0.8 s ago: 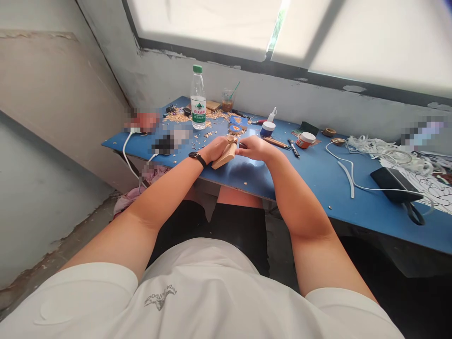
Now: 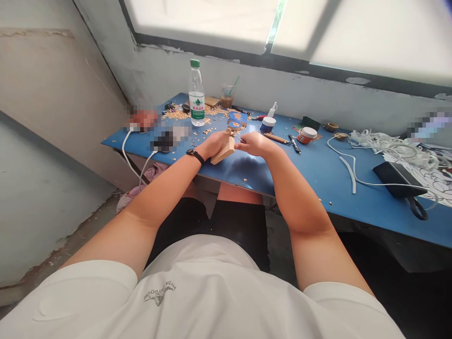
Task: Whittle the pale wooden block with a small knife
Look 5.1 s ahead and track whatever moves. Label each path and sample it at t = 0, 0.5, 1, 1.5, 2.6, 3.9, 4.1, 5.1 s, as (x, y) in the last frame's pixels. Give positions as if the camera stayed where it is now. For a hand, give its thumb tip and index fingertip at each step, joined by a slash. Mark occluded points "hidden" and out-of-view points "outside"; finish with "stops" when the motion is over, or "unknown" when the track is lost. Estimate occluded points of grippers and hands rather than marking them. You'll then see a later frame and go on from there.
pale wooden block: (223, 151) (222, 152) (223, 149) hidden (221, 150) (231, 141) stops
small red-handled knife: (239, 138) (236, 140) (237, 138) (237, 139) (239, 139) (253, 131) (254, 130) (254, 136)

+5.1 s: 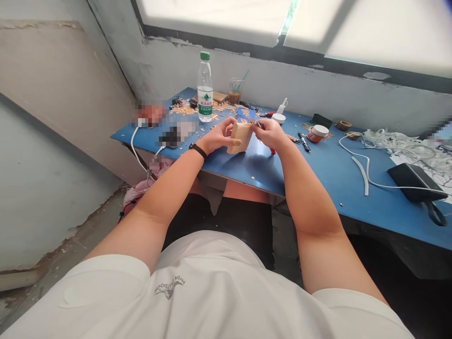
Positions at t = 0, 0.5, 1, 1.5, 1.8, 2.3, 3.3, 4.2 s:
small red-handled knife: (263, 134) (256, 129) (250, 129) (249, 127) (248, 128) (250, 125) (259, 131) (254, 128)
left hand: (241, 145)/(237, 129) (241, 152)/(237, 132) (242, 150)/(237, 129) (243, 150)/(237, 128) (243, 149)/(236, 129) (242, 133)/(234, 126) (236, 114)/(229, 125) (240, 148)/(238, 127)
right hand: (243, 125)/(256, 133) (236, 129)/(246, 131) (229, 138)/(245, 128) (232, 132)/(247, 128) (230, 137)/(245, 130) (235, 129)/(250, 128) (239, 128)/(252, 128) (238, 130)/(242, 121)

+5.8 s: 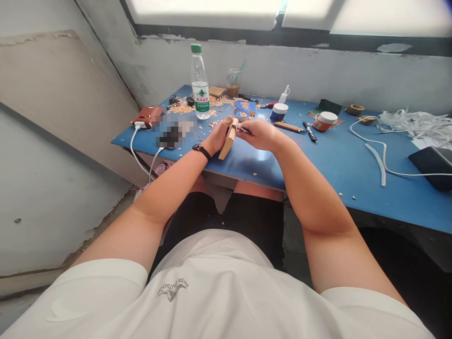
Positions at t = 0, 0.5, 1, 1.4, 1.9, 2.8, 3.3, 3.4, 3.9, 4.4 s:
small red-handled knife: (244, 129) (241, 130) (249, 116) (245, 115) (231, 123) (237, 124) (233, 129) (234, 129) (234, 129) (228, 130)
right hand: (233, 132)/(239, 139) (231, 132)/(240, 140) (236, 124)/(249, 128) (235, 122)/(242, 124) (235, 132)/(235, 131) (237, 135)/(239, 133) (234, 137)/(234, 138) (235, 137)/(236, 139) (237, 134)/(238, 139) (230, 138)/(234, 137)

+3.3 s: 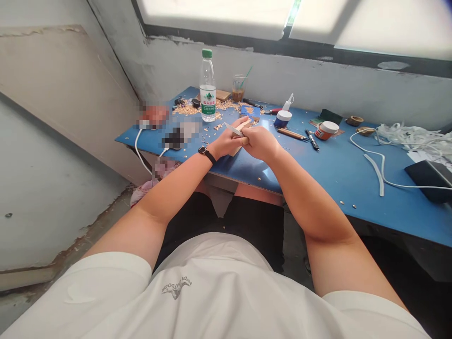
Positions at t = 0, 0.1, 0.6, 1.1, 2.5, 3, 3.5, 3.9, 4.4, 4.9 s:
pale wooden block: (239, 133) (239, 133) (238, 135) (235, 141) (236, 139) stops

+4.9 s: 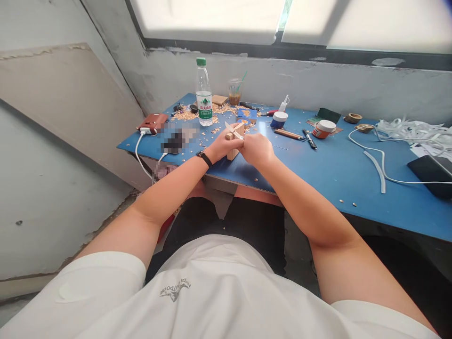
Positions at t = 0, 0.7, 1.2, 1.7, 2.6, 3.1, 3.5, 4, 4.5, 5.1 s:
pale wooden block: (235, 141) (236, 140) (235, 141) (232, 145) hidden hidden (228, 146) (227, 149) stops
left hand: (246, 142)/(246, 128) (249, 143)/(249, 129) (248, 139)/(247, 130) (235, 120)/(240, 126) unknown
right hand: (235, 144)/(242, 146) (239, 145)/(245, 143) (233, 144)/(241, 142) (227, 144)/(243, 146) (224, 135)/(243, 148) (227, 142)/(242, 148) (226, 146)/(239, 146) (221, 143)/(238, 149) (223, 147)/(239, 148) (220, 146)/(241, 148)

